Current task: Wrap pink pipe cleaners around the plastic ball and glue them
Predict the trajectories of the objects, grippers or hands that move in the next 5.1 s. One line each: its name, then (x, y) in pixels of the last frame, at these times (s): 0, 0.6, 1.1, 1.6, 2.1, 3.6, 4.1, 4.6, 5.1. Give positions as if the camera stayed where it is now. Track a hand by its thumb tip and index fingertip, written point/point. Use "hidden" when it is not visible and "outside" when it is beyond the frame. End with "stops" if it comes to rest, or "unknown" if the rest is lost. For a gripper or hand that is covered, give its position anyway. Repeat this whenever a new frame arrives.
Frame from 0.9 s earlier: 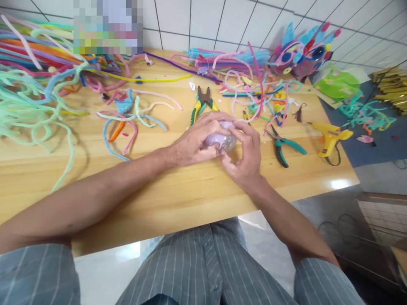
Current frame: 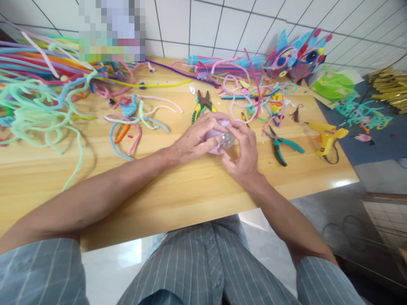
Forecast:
left hand: (222, 140)/(226, 134) (221, 145)/(227, 132) (222, 149)/(228, 130) (223, 139)/(226, 116) (221, 136)/(225, 117) (220, 138)/(217, 123) (219, 131)/(217, 123) stops
right hand: (220, 150)/(226, 126) (226, 147)/(227, 124) (225, 147)/(228, 124) (223, 147)/(227, 125) (222, 150)/(226, 130) (230, 149)/(228, 131) (227, 149)/(225, 129) (225, 150)/(225, 128) (223, 150)/(225, 128)

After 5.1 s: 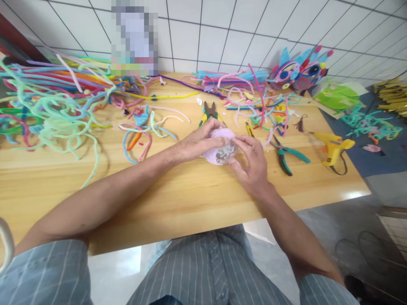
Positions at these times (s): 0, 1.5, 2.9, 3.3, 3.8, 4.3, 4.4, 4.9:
left hand: (226, 141)/(225, 132) (228, 141)/(223, 133) (221, 147)/(227, 135) (222, 147)/(227, 135) (223, 149)/(229, 137) (228, 146)/(229, 136) (229, 147)/(229, 136) (224, 144)/(229, 134)
right hand: (229, 159)/(231, 138) (234, 154)/(232, 141) (232, 146)/(232, 140) (236, 145)/(234, 145) (237, 144)/(236, 147) stops

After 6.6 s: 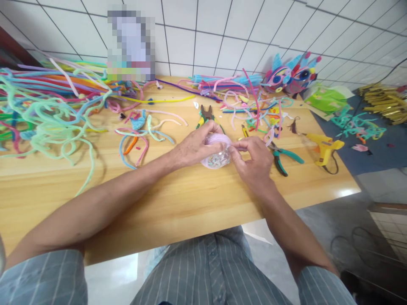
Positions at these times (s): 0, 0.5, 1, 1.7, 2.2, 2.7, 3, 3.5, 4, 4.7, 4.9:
clear plastic ball wrapped in pink pipe cleaner: (217, 151) (217, 152) (216, 150) (219, 148) (222, 149) (226, 150) (224, 148) stops
yellow hot glue gun: (326, 146) (326, 146) (326, 146) (326, 146) (326, 146) (327, 142) (342, 143) (270, 162) (263, 163) stops
left hand: (223, 146)/(220, 138) (223, 148)/(221, 139) (222, 145)/(216, 138) (224, 146)/(222, 132) (223, 149)/(220, 132) (226, 157)/(227, 136) (224, 151)/(222, 132) stops
right hand: (232, 147)/(231, 148) (232, 147)/(233, 152) (235, 148)/(228, 147) (244, 145)/(243, 134) (313, 161)/(328, 158) (312, 143)/(320, 151) (317, 148)/(314, 150) (257, 170)/(255, 160) (253, 171)/(250, 159) (254, 174)/(254, 164) (254, 173)/(253, 163)

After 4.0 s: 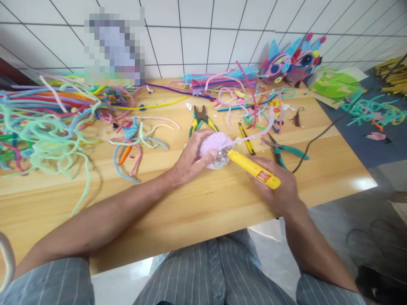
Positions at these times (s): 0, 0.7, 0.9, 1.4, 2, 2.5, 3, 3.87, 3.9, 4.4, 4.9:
yellow hot glue gun: (254, 169) (255, 171) (256, 169) (257, 167) (256, 166) (258, 165) (258, 166) (258, 165) (258, 165) (328, 150) (331, 142)
right hand: (250, 173)/(245, 162) (251, 176)/(249, 167) (251, 175)/(249, 165) (251, 172)/(251, 166) (250, 172)/(250, 166) (251, 170)/(251, 166) (251, 171)/(250, 166) (250, 170)/(250, 166) (250, 170)/(250, 166) (309, 156)/(304, 151) (321, 147)/(327, 147)

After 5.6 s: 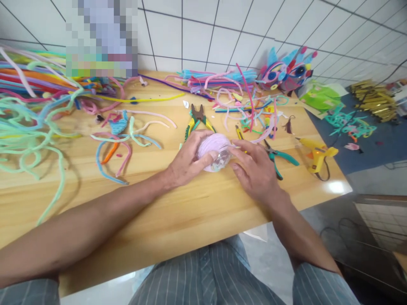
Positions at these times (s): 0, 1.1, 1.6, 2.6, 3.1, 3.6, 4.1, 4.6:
right hand: (232, 163)/(226, 147) (226, 166)/(221, 147) (224, 167)/(221, 148) (221, 167)/(217, 150) (219, 165)/(218, 151) (215, 166)/(216, 151) (213, 166)/(217, 150) (211, 167)/(216, 151)

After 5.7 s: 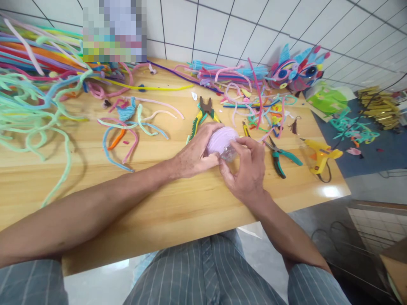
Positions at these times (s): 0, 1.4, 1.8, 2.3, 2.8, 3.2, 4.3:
left hand: (222, 158)/(226, 130) (225, 146)/(224, 132) (224, 145)/(221, 133) (223, 143)/(219, 131) (226, 148)/(223, 135) (226, 151)/(225, 136) (224, 146)/(220, 134)
right hand: (221, 157)/(229, 141) (222, 164)/(236, 141) (229, 161)/(239, 141) (228, 161)/(231, 143) (233, 149)/(232, 145) (235, 148)/(235, 148) (232, 157)/(231, 145)

